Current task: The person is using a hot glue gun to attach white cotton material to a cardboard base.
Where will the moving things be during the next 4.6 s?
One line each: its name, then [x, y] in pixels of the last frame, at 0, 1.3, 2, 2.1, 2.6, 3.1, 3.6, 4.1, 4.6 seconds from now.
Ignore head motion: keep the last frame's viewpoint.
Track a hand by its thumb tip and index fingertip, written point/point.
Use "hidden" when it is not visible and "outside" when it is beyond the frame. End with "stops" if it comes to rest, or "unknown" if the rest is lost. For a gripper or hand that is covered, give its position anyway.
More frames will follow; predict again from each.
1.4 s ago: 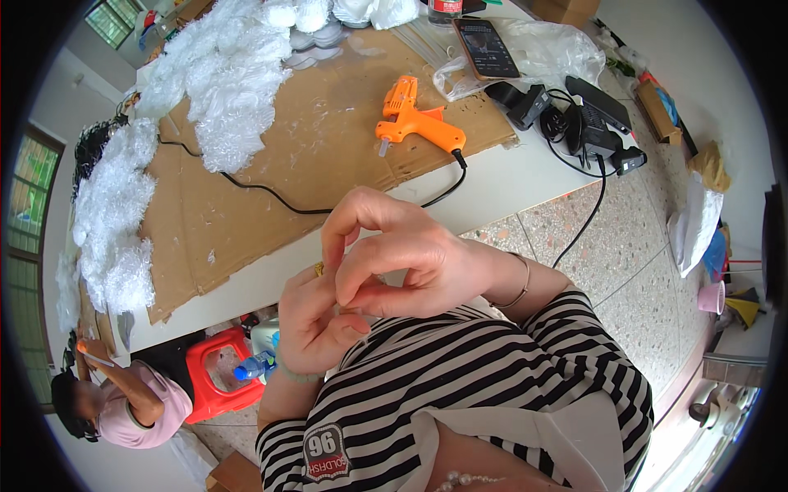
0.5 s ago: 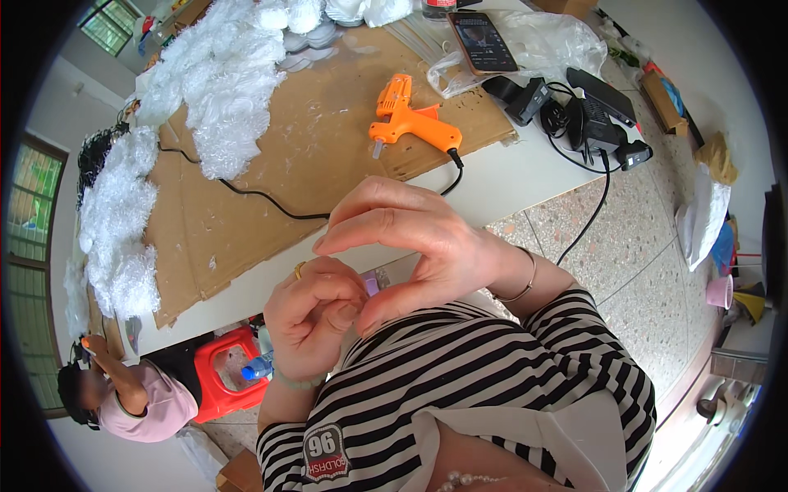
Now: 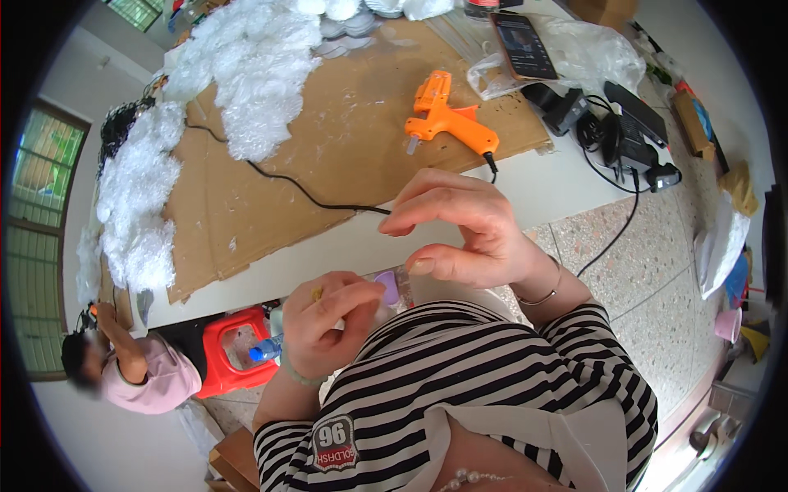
white fluffy fabric piece: hidden [217, 91] [258, 103] [280, 120] [416, 256] [388, 272] [287, 200] [280, 200] [258, 216]
left hand: [368, 303]/[379, 289] [223, 92]/[221, 96] [243, 57]/[248, 53] [274, 71]/[278, 63] [384, 255]/[395, 214] [382, 294]/[389, 264] [291, 189]/[280, 173] [238, 207]/[237, 197] [229, 198]/[220, 179]
right hand: [412, 277]/[393, 230] [432, 268]/[429, 254] [441, 261]/[432, 250] [441, 265]/[429, 247] [422, 252]/[402, 222] [343, 244]/[335, 217] [331, 193]/[327, 174] [336, 190]/[325, 177] [325, 187]/[323, 173]

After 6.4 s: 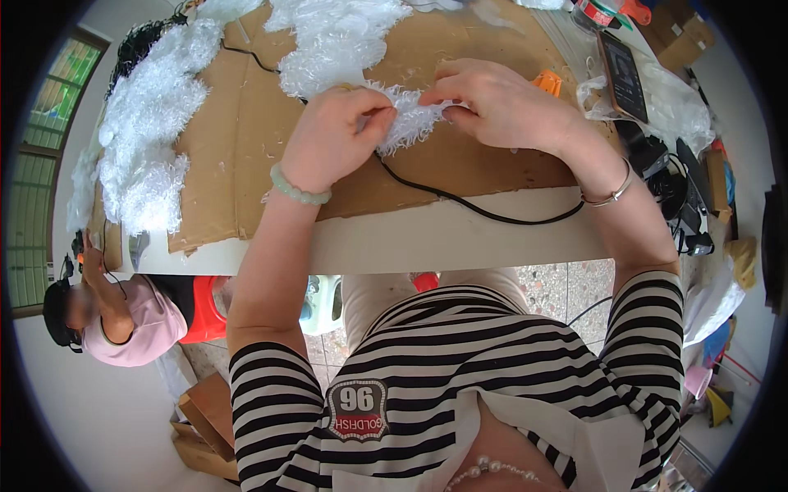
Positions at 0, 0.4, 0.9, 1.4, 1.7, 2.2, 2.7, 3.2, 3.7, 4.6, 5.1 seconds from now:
white fluffy fabric piece: [404, 117] [407, 113] [415, 108] [406, 113] [414, 102] [409, 102] [414, 93] [407, 102] stops
left hand: [388, 115]/[390, 108] [385, 121]/[401, 101] [381, 121]/[395, 98] [382, 122]/[392, 98] [381, 117]/[392, 95] [374, 100]/[365, 101] [410, 135]/[407, 124] [350, 83]/[350, 84] [327, 74]/[310, 92] [350, 82]/[328, 95] [361, 80]/[341, 52]
right hand: [454, 108]/[437, 104] [466, 128]/[441, 128] [459, 81]/[442, 76] [423, 83]/[405, 83] [469, 74]/[456, 65] [468, 199]/[481, 188] [446, 326]/[450, 322] [527, 126]/[537, 128] [497, 63]/[506, 37] [515, 51]/[527, 36] [494, 26]/[486, 15]

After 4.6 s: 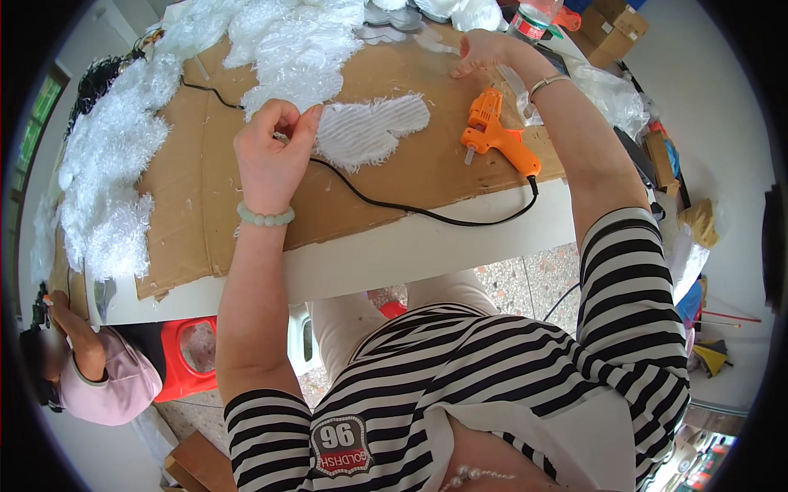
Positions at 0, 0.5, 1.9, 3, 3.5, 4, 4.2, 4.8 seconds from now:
left hand: [317, 112]/[296, 126] [330, 109]/[310, 83] [338, 142]/[349, 129] [323, 144]/[340, 127] [322, 148]/[336, 136] [346, 149]/[357, 138] [351, 155]/[361, 146] [339, 151]/[357, 142]
right hand: [458, 74]/[469, 59] [446, 53]/[438, 44] [483, 103]/[464, 93] [433, 124]/[409, 120] [434, 126]/[411, 122] [432, 126]/[409, 122] [431, 126]/[407, 119] [414, 150]/[385, 145]

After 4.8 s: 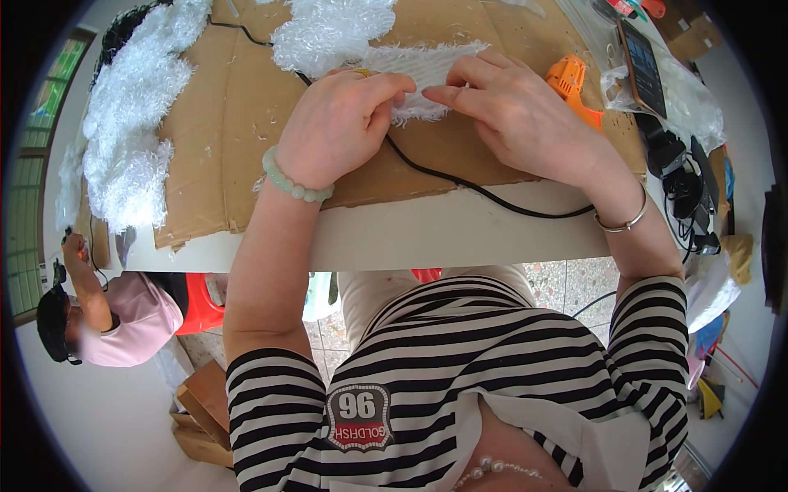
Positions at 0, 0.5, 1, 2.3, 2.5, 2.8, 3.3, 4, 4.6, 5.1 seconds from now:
orange hot glue gun: [570, 86] [570, 86] [570, 86] [583, 66] [560, 62] [518, 54] [471, 43] [484, 42] [509, 48] [541, 49]
white fluffy fabric piece: [416, 74] [425, 73] [445, 73] [426, 75] [426, 75] [417, 73] [399, 80] [404, 78] stops
left hand: [383, 99]/[406, 91] [384, 96]/[403, 87] [385, 97]/[399, 91] [339, 47]/[330, 47] [428, 104]/[409, 81] [458, 152]/[445, 110] [459, 153]/[436, 125] [450, 149]/[443, 116] [456, 144]/[430, 126] [447, 144]/[437, 117]
right hand: [475, 110]/[441, 99] [463, 133]/[433, 126] [590, 142]/[595, 99] [614, 88]/[567, 80] [593, 76]/[546, 80] [541, 68]/[506, 73] [474, 60]/[469, 67] [485, 59]/[510, 86] [513, 67]/[535, 91] [546, 70]/[558, 94]

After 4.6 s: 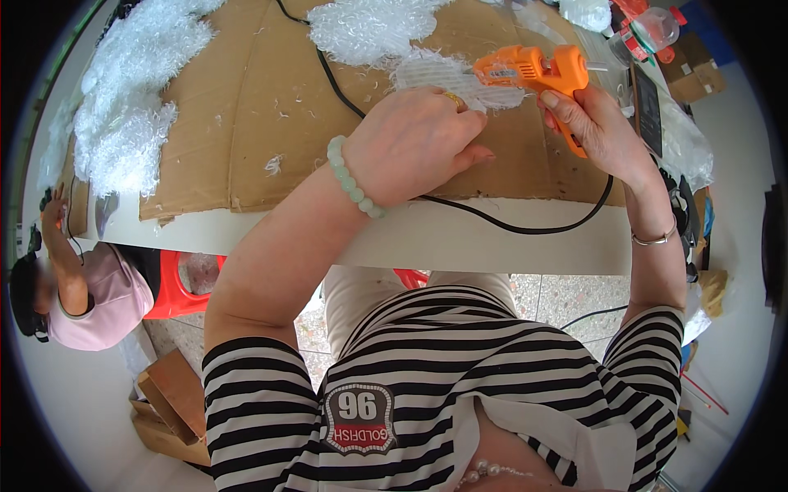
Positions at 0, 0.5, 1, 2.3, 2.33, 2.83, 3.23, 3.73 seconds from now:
orange hot glue gun: [539, 75] [568, 82] [564, 86] [587, 87] [580, 89] [547, 81] [542, 80] [566, 90]
left hand: [482, 155]/[459, 133] [471, 153]/[467, 127] [472, 151]/[464, 128] [472, 148]/[460, 129] [471, 148]/[460, 128] [467, 147]/[464, 122] [465, 146]/[464, 121] [471, 143]/[464, 123]
right hand: [547, 94]/[557, 118] [574, 102]/[575, 125] [569, 107]/[578, 127] [588, 109]/[590, 125] [583, 109]/[587, 127] [549, 99]/[565, 125] [546, 102]/[559, 121] [554, 123]/[548, 111]

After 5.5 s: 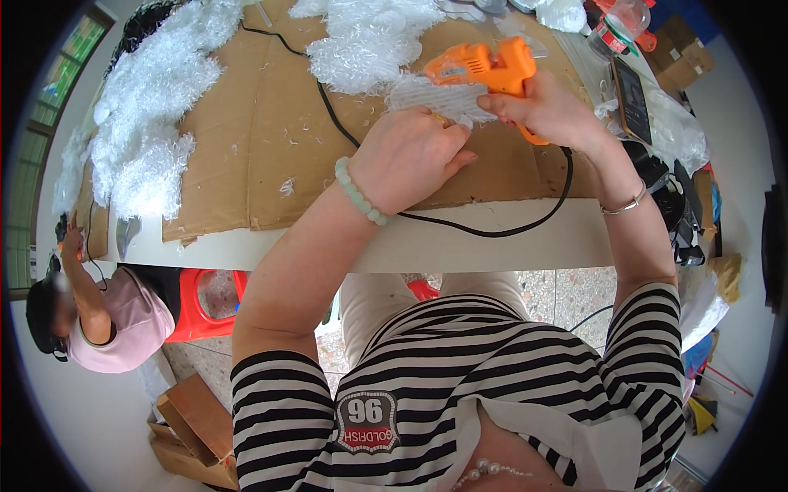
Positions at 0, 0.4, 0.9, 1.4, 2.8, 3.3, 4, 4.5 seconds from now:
orange hot glue gun: [490, 73] [539, 75] [533, 78] [546, 81] [535, 83] [532, 81] [550, 82] [538, 70]
white fluffy fabric piece: [438, 100] [441, 97] [432, 104] [434, 104] [456, 105] [471, 103] [487, 104] [484, 106]
left hand: [465, 159]/[446, 146] [460, 149]/[454, 134] [389, 72]/[398, 63] [391, 58]/[410, 48] [417, 77]/[458, 51] [438, 89]/[479, 71] [457, 94]/[492, 81] [450, 90]/[485, 82]
right hand: [483, 108]/[488, 102] [522, 81]/[512, 78] [511, 82]/[500, 81] [519, 86]/[513, 84] [509, 91]/[503, 89] [508, 90]/[500, 89] [527, 82]/[517, 80] [518, 72]/[510, 68]

